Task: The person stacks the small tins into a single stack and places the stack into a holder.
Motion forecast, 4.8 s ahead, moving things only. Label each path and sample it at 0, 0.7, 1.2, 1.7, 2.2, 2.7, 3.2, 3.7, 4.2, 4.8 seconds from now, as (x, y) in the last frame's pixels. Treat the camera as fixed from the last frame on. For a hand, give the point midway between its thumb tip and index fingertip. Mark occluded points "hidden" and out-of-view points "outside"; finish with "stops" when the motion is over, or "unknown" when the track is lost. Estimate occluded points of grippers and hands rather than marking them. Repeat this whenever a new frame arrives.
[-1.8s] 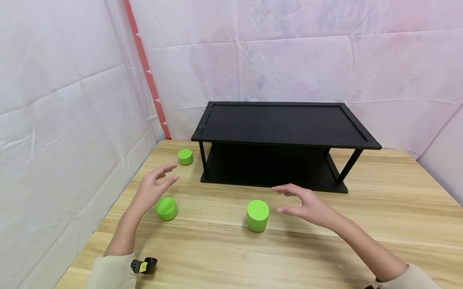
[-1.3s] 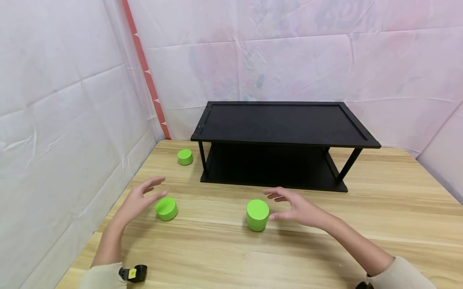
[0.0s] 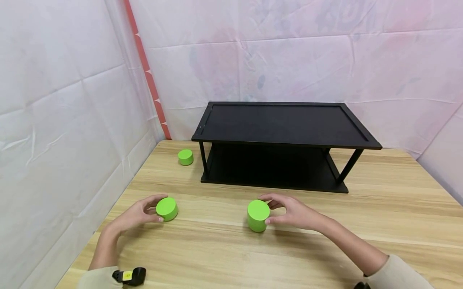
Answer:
small round green tin: (167, 209) (167, 209) (167, 209) (167, 209) (168, 208) (169, 207) (170, 208) (172, 207) (174, 207) (178, 205)
left hand: (168, 209) (170, 209) (170, 209) (170, 208) (170, 208) (171, 207) (173, 207) (174, 207) (176, 206) (180, 205)

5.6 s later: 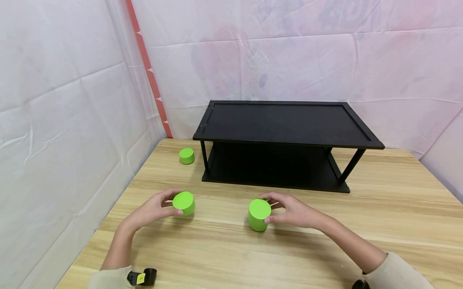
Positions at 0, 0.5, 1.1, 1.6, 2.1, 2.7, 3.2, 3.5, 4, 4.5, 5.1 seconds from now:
small round green tin: (184, 203) (188, 203) (194, 202) (200, 203) (204, 203) (207, 202) (210, 203) (213, 203) (218, 203) (223, 203) (228, 202)
left hand: (187, 203) (192, 204) (198, 203) (204, 203) (208, 203) (211, 204) (215, 203) (218, 203) (223, 204) (228, 203) (234, 203)

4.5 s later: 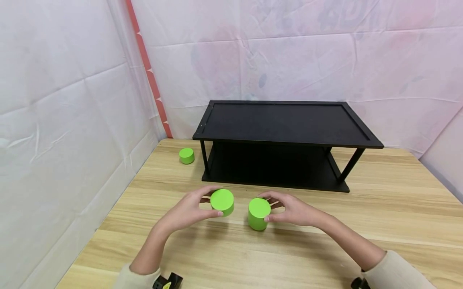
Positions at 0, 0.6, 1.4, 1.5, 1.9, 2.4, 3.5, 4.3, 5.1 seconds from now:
small round green tin: (222, 202) (228, 202) (239, 202) (239, 202) (244, 202) (248, 201) (259, 202) stops
left hand: (228, 202) (233, 202) (246, 203) (246, 203) (250, 202) (255, 202) (266, 202) stops

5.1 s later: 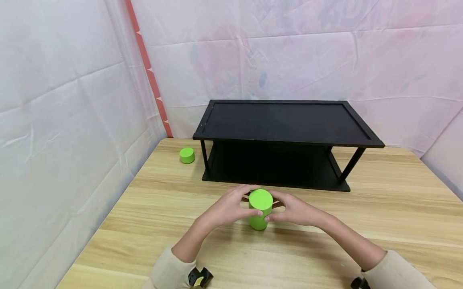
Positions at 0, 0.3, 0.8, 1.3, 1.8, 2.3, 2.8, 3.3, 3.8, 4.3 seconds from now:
left hand: (267, 203) (267, 202) (267, 202) (267, 202) (267, 202) (266, 202) (266, 202) (258, 196) (231, 177) (208, 166)

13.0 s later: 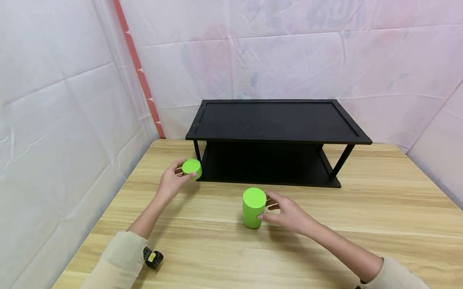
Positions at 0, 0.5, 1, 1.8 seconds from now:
small round green tin: (192, 169) (198, 170) (204, 169) (214, 170)
left hand: (193, 167) (200, 169) (206, 167) (217, 168)

